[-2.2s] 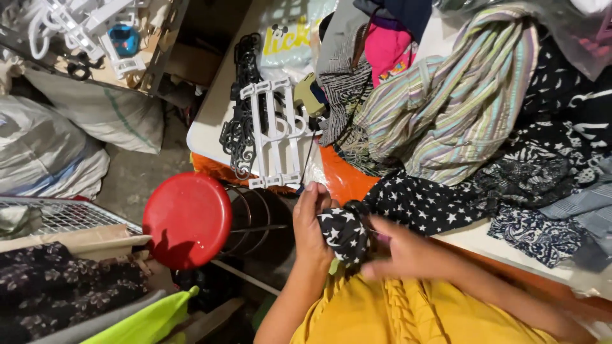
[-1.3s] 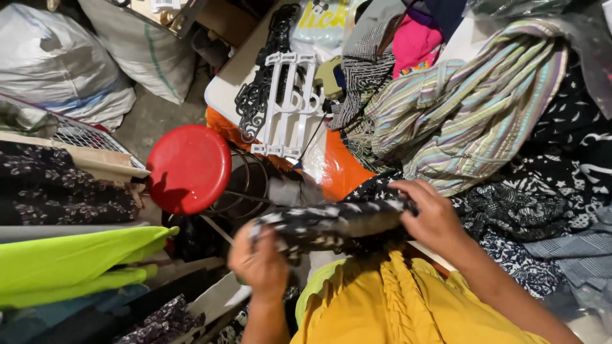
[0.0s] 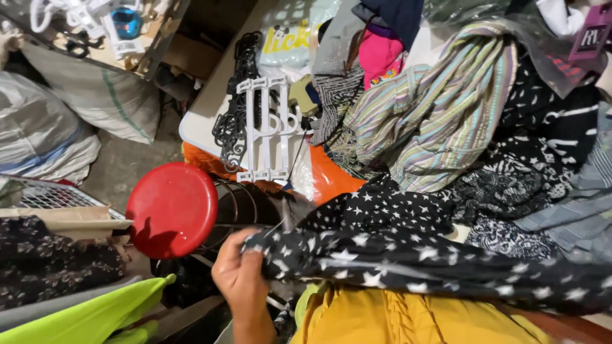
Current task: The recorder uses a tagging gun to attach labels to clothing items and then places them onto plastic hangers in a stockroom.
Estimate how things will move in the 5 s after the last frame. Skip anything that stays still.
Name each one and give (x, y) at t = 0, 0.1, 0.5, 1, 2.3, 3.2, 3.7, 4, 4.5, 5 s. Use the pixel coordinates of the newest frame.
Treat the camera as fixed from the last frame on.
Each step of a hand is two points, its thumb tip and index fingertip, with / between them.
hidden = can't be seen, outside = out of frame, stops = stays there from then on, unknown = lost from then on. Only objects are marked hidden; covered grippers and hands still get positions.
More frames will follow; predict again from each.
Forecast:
black star-print garment: (411, 250) (433, 239) (423, 215) (424, 212) (407, 190) stops
white plastic clip hanger: (251, 132) (251, 132) (251, 132) (251, 132) (246, 139) (241, 127) (238, 141) (240, 131) (240, 118) (220, 118)
bunch of white clip hangers: (275, 129) (275, 129) (275, 129) (275, 129) (274, 133) (271, 121) (273, 131) (283, 117) (267, 106) (254, 120)
left hand: (259, 235)/(260, 221) (285, 205)/(285, 196) (325, 174)/(327, 174) (323, 177)/(323, 178) (260, 187)/(262, 191) (277, 176)/(283, 178) (287, 179)/(289, 171) (293, 182)/(293, 168) (271, 160)/(271, 157) (250, 169)/(256, 165)
right hand: (550, 160)/(548, 159) (544, 160)/(542, 164) (515, 185)/(512, 192) (518, 181)/(518, 183) (289, 188)/(293, 190) (305, 167)/(303, 175) (318, 178)/(313, 191) (330, 174)/(328, 182) (318, 134)/(325, 137) (267, 83)/(264, 77)

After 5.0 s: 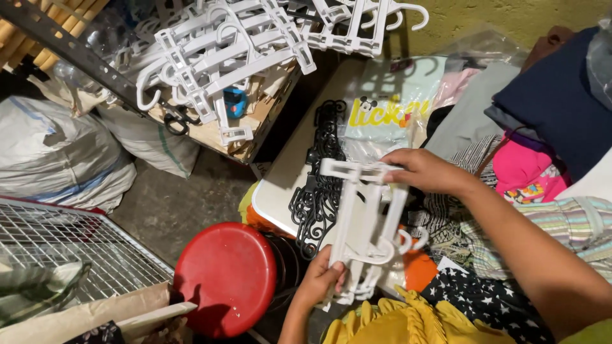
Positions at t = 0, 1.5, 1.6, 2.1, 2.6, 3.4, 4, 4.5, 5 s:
black star-print garment: (478, 301) (478, 301) (478, 301) (478, 301) (478, 301) (519, 322) (565, 331) (516, 271) (427, 224)
white plastic clip hanger: (344, 225) (342, 225) (364, 221) (505, 255) (575, 308) (574, 338) (540, 228) (511, 135) (429, 154)
bunch of white clip hangers: (381, 229) (373, 185) (372, 191) stops
left hand: (344, 264)/(349, 258) (347, 234)/(353, 232) (370, 234)/(376, 229) (459, 286)/(461, 278) (442, 266)/(438, 234) (417, 245)/(418, 245) (372, 255)/(383, 237) (319, 228)/(324, 214) (321, 212)/(321, 205)
right hand: (386, 176)/(379, 166) (380, 204)/(374, 199) (391, 251)/(381, 234) (454, 308)/(454, 291) outside/(574, 340) outside/(590, 328) unknown

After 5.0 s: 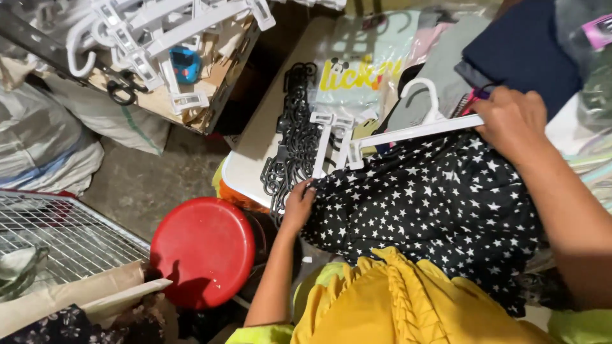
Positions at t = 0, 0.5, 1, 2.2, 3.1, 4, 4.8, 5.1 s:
black star-print garment: (426, 205) (392, 193) (408, 180) (372, 168) (365, 207) (367, 198) (367, 210) (376, 203)
white plastic clip hanger: (430, 129) (368, 169) (351, 158) (348, 167) (358, 141) (372, 151) (350, 151) (348, 150)
left hand: (312, 190)/(312, 182) (323, 191)/(312, 187) (319, 195)/(312, 186) (314, 194)/(309, 187) (319, 203)/(316, 196) (317, 206)/(314, 200) (301, 198)/(295, 192) (298, 199)/(291, 193)
right hand: (479, 123)/(477, 115) (398, 175)/(405, 162) (296, 171)/(306, 164) (288, 160)/(298, 156) (316, 173)/(301, 173) (321, 193)/(311, 191) (373, 180)/(362, 174) (408, 174)/(407, 166)

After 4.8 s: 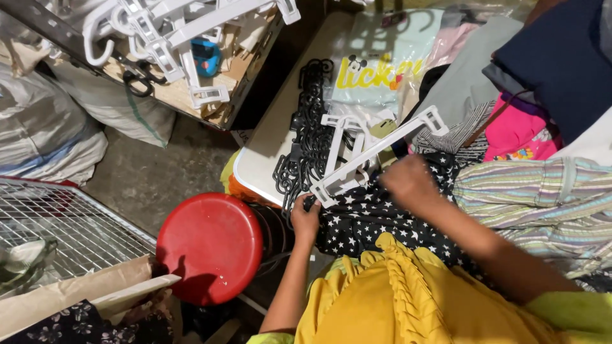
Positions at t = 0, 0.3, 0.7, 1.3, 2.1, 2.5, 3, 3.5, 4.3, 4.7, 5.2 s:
black star-print garment: (397, 215) (409, 214) (407, 214) (434, 207) (436, 213) (443, 230) (448, 223) (454, 223) (471, 221) (467, 217) (464, 215)
white plastic clip hanger: (371, 153) (369, 152) (371, 149) (374, 151) (373, 167) (371, 175) (380, 179) (399, 170) (437, 160) stops
left hand: (319, 201)/(311, 195) (316, 202)/(307, 196) (318, 205)/(306, 200) (429, 123)/(413, 112) (428, 141)/(421, 131) (423, 150)/(417, 139) (440, 157)/(434, 145) (445, 152)/(441, 143) (476, 147)/(469, 135) (467, 169)/(464, 159) (462, 164)/(459, 159)
right hand: (396, 183)/(385, 176) (434, 176)/(433, 168) (445, 172)/(445, 168) (463, 172)/(450, 162) (467, 176)/(468, 166) (463, 197)/(456, 189) (474, 184)/(465, 171) (476, 166)/(471, 156) (496, 141)/(499, 127) (496, 154)/(493, 134) (493, 163)/(493, 146)

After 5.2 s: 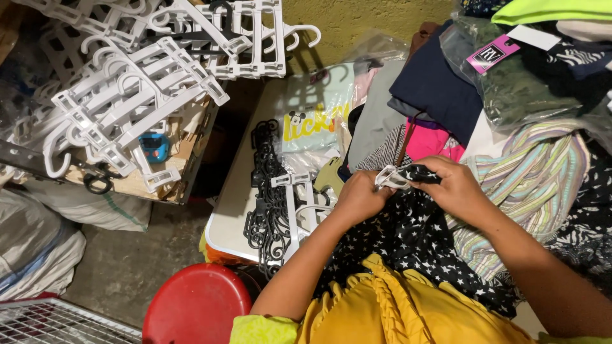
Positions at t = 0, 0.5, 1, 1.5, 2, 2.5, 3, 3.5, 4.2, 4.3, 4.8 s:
black star-print garment: (406, 234) (403, 242) (417, 231) (491, 258) (517, 339) outside outside outside outside outside outside
white plastic clip hanger: (375, 186) (388, 190) (421, 176) (484, 193) (542, 278) (531, 294) outside outside outside outside outside
left hand: (392, 190)/(390, 186) (395, 199)/(385, 196) (305, 246)/(287, 237) (382, 265)/(375, 260) (436, 296)/(427, 291) (414, 313)/(403, 310) outside outside outside outside outside
right hand: (416, 184)/(412, 169) (401, 196)/(392, 173) (505, 158)/(511, 147) (585, 192)/(583, 183) (484, 294)/(478, 271) (458, 320)/(455, 311) outside (384, 297)/(374, 279) outside outside (393, 267)/(386, 262)

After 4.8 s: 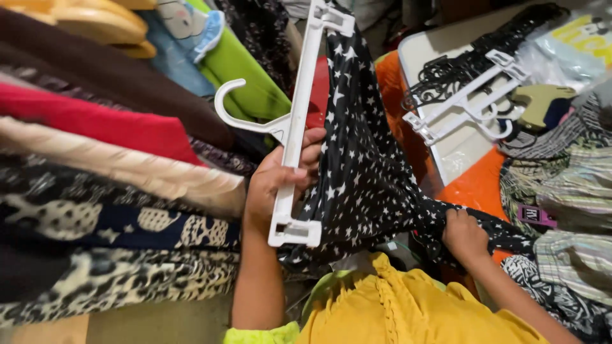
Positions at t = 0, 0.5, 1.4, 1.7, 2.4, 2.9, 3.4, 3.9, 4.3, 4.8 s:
black star-print garment: (368, 177) (353, 174) (418, 194) (341, 267) (381, 259) (349, 250) (344, 246) (380, 246) (398, 227) (401, 217)
white plastic clip hanger: (296, 126) (286, 157) (402, 172) (400, 207) (404, 208) (422, 218) (425, 219) (411, 211) (381, 200) (383, 193)
left hand: (297, 175)/(321, 136) (282, 227)/(315, 176) (370, 206)/(389, 197) (323, 191)/(343, 188) (316, 234)/(317, 226) (321, 225)/(313, 222) (323, 214)/(317, 211) (343, 236)/(337, 217) (324, 220)/(320, 214) (327, 223)/(322, 217)
right hand: (451, 225)/(451, 216) (375, 230)/(365, 215) (332, 281)/(310, 257) (339, 253)/(328, 235) (340, 221)/(335, 207) (337, 221)/(335, 211) (340, 218)/(338, 210) (342, 222)/(336, 203) (345, 235)/(344, 228) (341, 226)/(342, 224)

